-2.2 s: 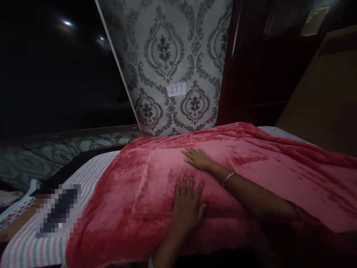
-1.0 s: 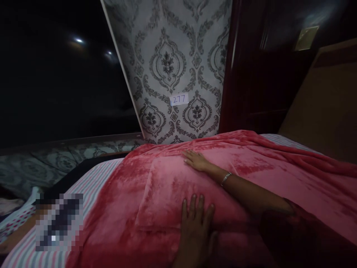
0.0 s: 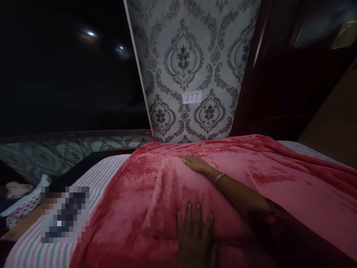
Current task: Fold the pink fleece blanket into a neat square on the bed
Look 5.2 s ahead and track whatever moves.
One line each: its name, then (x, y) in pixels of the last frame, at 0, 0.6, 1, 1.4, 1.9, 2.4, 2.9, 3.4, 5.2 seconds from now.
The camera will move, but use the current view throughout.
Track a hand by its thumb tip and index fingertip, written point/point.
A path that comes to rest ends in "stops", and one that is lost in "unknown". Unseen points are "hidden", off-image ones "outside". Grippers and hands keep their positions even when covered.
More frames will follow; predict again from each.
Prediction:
left hand: (212, 239)/(212, 215) (187, 232)/(189, 208) (186, 229)/(189, 207) (181, 225)/(186, 205) (240, 172)/(246, 169) (236, 171)/(238, 161) (232, 164)/(232, 155) (245, 188)/(252, 178) unknown
right hand: (183, 160)/(181, 156) (163, 177)/(159, 169) (165, 167)/(163, 159) (207, 206)/(196, 188) (223, 217)/(210, 191) (225, 221)/(213, 191) (226, 217)/(213, 191) (231, 239)/(215, 203) (207, 231)/(192, 204)

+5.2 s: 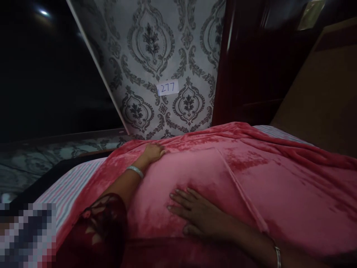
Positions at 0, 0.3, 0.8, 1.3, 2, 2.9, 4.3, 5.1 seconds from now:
right hand: (184, 234)/(168, 208) (164, 236)/(152, 214) (156, 248)/(141, 227) (198, 184)/(188, 175) (209, 153)/(206, 146) (204, 156)/(201, 149) (165, 174)/(160, 163) (144, 173)/(142, 165)

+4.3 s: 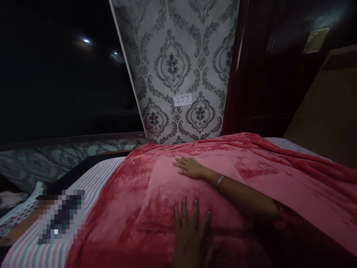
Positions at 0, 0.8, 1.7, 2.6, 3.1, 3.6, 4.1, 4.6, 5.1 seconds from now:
folded pink fleece blanket: (194, 191) (194, 191) (194, 191) (197, 188) (199, 186) (197, 196) stops
left hand: (210, 245)/(209, 213) (179, 231)/(178, 204) (182, 228)/(178, 203) (143, 214)/(150, 199) (125, 133)/(131, 135) (158, 163)/(157, 163) (208, 241)/(213, 214) (206, 243)/(211, 213) (199, 244)/(196, 215)
right hand: (178, 173)/(173, 164) (159, 172)/(156, 164) (199, 194)/(193, 180) (261, 218)/(245, 198) (268, 135)/(263, 128) (227, 158)/(226, 160) (188, 183)/(179, 173) (188, 166)/(184, 159) (164, 177)/(159, 168)

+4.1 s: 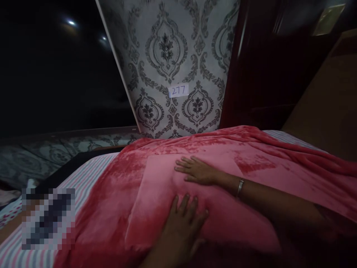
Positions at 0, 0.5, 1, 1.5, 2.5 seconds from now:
left hand: (203, 240)/(209, 212) (201, 242)/(207, 213) (194, 241)/(191, 213) (196, 242)/(190, 214) (257, 256)/(253, 220)
right hand: (183, 180)/(175, 169) (184, 162)/(180, 154) (159, 173)/(154, 165) (147, 182)/(142, 173) (206, 180)/(197, 167)

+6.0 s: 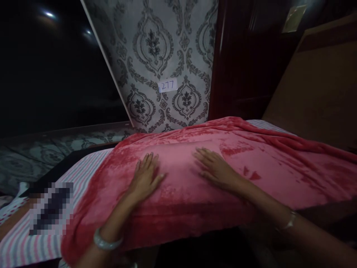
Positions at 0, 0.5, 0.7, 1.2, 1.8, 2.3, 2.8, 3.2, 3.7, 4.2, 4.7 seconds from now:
left hand: (160, 174)/(156, 158) (167, 184)/(164, 168) (181, 203)/(183, 182) (191, 212)/(191, 195) (170, 209)/(170, 193) (172, 213)/(168, 195) (178, 208)/(179, 190) (223, 213)/(222, 192) (223, 214)/(223, 192) (202, 212)/(204, 191) (175, 207)/(182, 192)
right hand: (202, 172)/(195, 155) (213, 175)/(207, 164) (207, 167)/(200, 159) (179, 154)/(176, 148) (154, 172)/(147, 166) (154, 154)/(153, 150) (172, 166)/(166, 157) (196, 151)/(192, 144) (200, 140)/(198, 135) (182, 168)/(174, 158) (180, 170)/(175, 159)

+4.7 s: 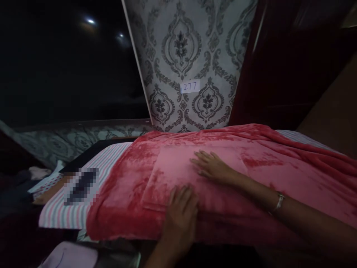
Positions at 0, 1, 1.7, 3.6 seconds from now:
left hand: (189, 208)/(198, 195) (168, 180)/(167, 168) (174, 148)/(172, 144) (150, 188)/(148, 184)
right hand: (196, 172)/(191, 160) (167, 212)/(158, 193) (166, 208)/(158, 190) (265, 206)/(263, 205)

